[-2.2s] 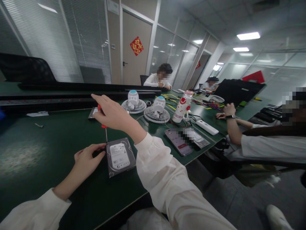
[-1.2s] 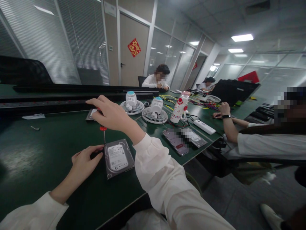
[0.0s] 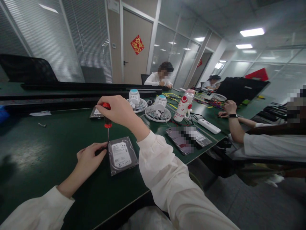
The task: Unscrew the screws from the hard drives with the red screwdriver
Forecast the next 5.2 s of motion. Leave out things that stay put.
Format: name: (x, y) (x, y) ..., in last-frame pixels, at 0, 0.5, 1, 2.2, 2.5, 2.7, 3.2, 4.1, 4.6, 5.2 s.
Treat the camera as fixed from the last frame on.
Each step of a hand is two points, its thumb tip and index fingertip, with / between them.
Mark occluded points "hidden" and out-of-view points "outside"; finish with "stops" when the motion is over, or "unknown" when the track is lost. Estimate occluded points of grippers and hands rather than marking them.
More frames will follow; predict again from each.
right hand: (96, 105)/(98, 108) (99, 108)/(92, 94) (100, 115)/(94, 98) (99, 109)/(93, 101) (91, 109)/(95, 103) (99, 110)/(96, 97) (98, 108)/(92, 99) (97, 111)/(89, 102) (95, 110)/(89, 102) (97, 108)/(91, 103)

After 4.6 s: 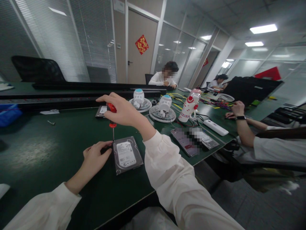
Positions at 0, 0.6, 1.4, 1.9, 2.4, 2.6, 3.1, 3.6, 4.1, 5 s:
right hand: (102, 110)/(96, 101) (103, 108)/(98, 102) (106, 111)/(107, 102) (104, 108)/(99, 105) (102, 109)/(98, 101) (104, 109)/(99, 102) (107, 110)/(98, 99) (106, 110)/(101, 98) (102, 108)/(107, 102) (105, 108)/(98, 102)

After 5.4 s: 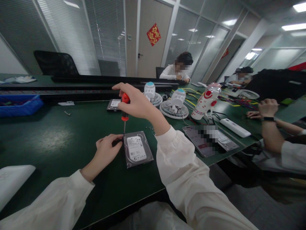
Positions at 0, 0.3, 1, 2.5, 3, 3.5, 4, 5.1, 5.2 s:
red and black screwdriver: (125, 114) (126, 115) (125, 115) (159, 155) (157, 157) stops
left hand: (120, 141)/(124, 137) (120, 141)/(124, 138) (120, 141)/(124, 137) (120, 140)/(124, 137) (119, 140)/(123, 138) (118, 140)/(122, 138) (119, 140)/(122, 138) (128, 145)/(123, 137) (128, 145)/(123, 137)
right hand: (119, 103)/(111, 90) (120, 103)/(113, 91) (115, 105)/(118, 102) (158, 163)/(156, 157) (125, 134)/(124, 135) (123, 134)/(121, 130) (123, 135)/(120, 131) (142, 131)/(142, 132) (155, 135)/(154, 133)

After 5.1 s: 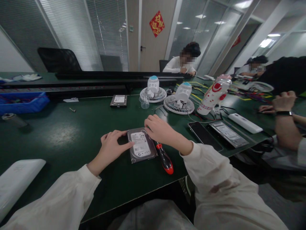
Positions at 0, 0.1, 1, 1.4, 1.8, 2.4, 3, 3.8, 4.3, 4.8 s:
left hand: (132, 141)/(128, 133) (132, 141)/(127, 133) (133, 141)/(128, 132) (131, 138)/(128, 132) (126, 129)/(128, 130) stops
right hand: (146, 127)/(146, 128) (159, 131)/(159, 129) (189, 137)/(187, 137) (162, 149)/(168, 151) (154, 144)/(158, 147) stops

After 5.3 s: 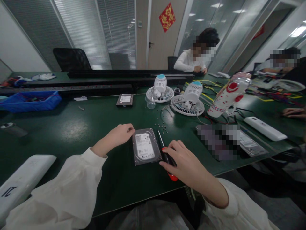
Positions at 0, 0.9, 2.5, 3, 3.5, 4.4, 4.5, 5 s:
hard drive with rounded white label: (146, 146) (144, 151) hidden hidden (104, 113) stops
left hand: (133, 130)/(132, 133) (142, 144)/(135, 137) unknown
right hand: (160, 163)/(163, 154) (156, 163)/(163, 153) (179, 174)/(173, 180) (190, 174)/(185, 183) (190, 174)/(186, 184) (192, 168)/(189, 177) (188, 167)/(185, 176) (189, 170)/(185, 179)

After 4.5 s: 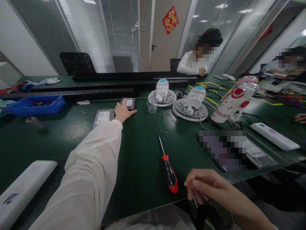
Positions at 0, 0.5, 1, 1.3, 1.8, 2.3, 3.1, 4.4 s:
hard drive with rectangular white label: (128, 103) (125, 101) (123, 125) (121, 155) (136, 156) (140, 157) stops
left hand: (136, 110)/(125, 100) (131, 105)/(122, 97) unknown
right hand: (189, 180)/(186, 188) (189, 183)/(186, 192) (189, 187)/(185, 195) (184, 196)/(181, 204) (186, 197)/(183, 208) (175, 174)/(172, 180) (165, 137)/(164, 137) (164, 141)/(165, 142)

